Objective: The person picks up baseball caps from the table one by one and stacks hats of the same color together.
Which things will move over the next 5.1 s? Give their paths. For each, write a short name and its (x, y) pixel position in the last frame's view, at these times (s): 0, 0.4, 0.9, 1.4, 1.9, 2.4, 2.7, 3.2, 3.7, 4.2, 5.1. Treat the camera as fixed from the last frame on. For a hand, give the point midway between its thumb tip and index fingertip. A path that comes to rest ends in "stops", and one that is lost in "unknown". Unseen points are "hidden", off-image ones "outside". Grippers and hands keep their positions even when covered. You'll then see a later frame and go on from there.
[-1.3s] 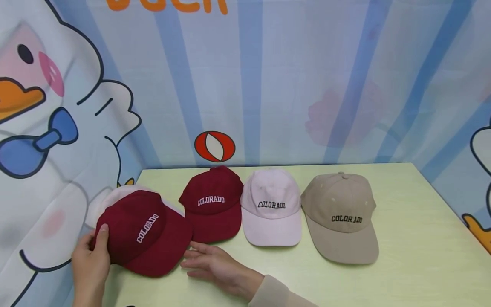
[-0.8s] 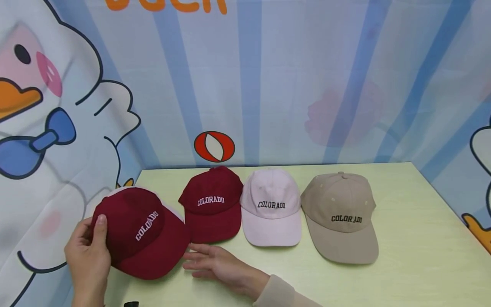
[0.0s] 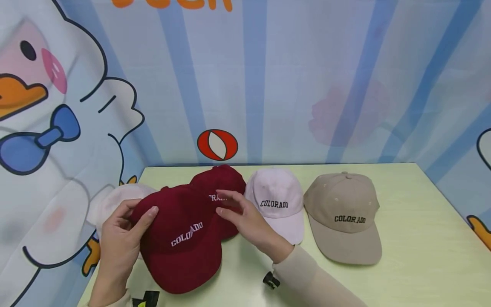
dark red baseball cap: (178, 236) (199, 241) (205, 224) (207, 211) (211, 209) stops
pale pink baseball cap: (117, 200) (117, 200) (117, 200) (117, 200) (117, 200) (117, 200) (117, 200) (117, 200) (117, 200) (137, 219) (130, 218)
left hand: (161, 200) (182, 199) (188, 186) (195, 175) (195, 175) (196, 183) (193, 184) (166, 191) (116, 205) (111, 208) (115, 191)
right hand: (219, 197) (221, 192) (225, 186) (228, 177) (231, 177) (228, 183) (229, 184) (210, 196) (180, 228) (177, 233) (182, 232)

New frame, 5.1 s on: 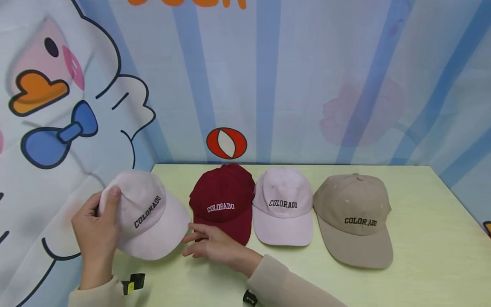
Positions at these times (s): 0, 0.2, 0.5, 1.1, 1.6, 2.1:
pale pink baseball cap: (145, 214) (151, 213) (176, 214) (239, 228) (268, 226) (283, 219)
left hand: (126, 187) (134, 184) (157, 180) (229, 188) (253, 182) (267, 177)
right hand: (191, 229) (199, 226) (217, 207) (251, 180) (280, 182) (297, 180)

